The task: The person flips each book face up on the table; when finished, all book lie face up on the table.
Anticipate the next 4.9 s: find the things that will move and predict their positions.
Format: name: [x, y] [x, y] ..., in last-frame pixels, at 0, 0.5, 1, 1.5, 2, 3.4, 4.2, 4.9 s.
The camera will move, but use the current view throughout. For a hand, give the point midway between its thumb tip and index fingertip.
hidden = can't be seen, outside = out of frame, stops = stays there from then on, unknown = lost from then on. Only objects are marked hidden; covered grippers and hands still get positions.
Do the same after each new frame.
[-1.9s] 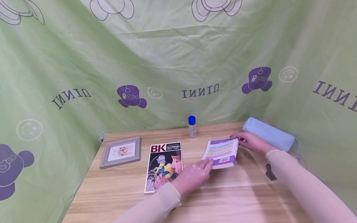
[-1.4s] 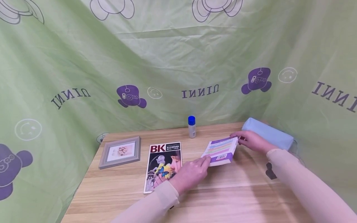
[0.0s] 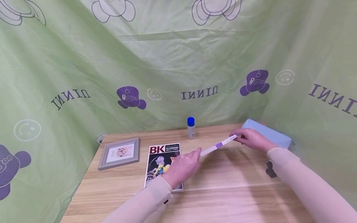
purple book with white border: [217, 146] [216, 146] [215, 145] [216, 146] [217, 146] [218, 147] [218, 151] [219, 157]
left hand: [200, 155] [199, 153] [197, 149] [197, 149] [197, 149] [196, 142] [198, 147] [197, 153]
right hand: [234, 139] [234, 138] [235, 138] [237, 137] [237, 137] [237, 134] [237, 140] [236, 148]

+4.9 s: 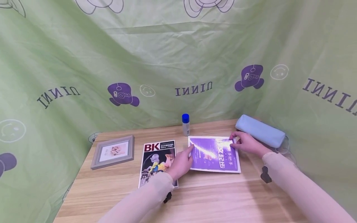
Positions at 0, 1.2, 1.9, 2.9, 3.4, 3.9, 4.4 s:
left hand: [192, 151] [196, 157] [196, 158] [197, 153] [197, 147] stops
right hand: [231, 144] [229, 151] [228, 152] [230, 157] [229, 166] stops

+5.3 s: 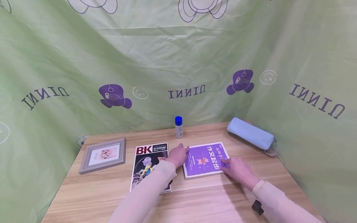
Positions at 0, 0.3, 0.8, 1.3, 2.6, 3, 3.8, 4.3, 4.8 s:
left hand: [188, 151] [188, 152] [187, 154] [187, 156] [187, 166] [188, 168] [189, 172] stops
right hand: [222, 166] [222, 165] [223, 164] [223, 161] [222, 156] [221, 154] [220, 152] stops

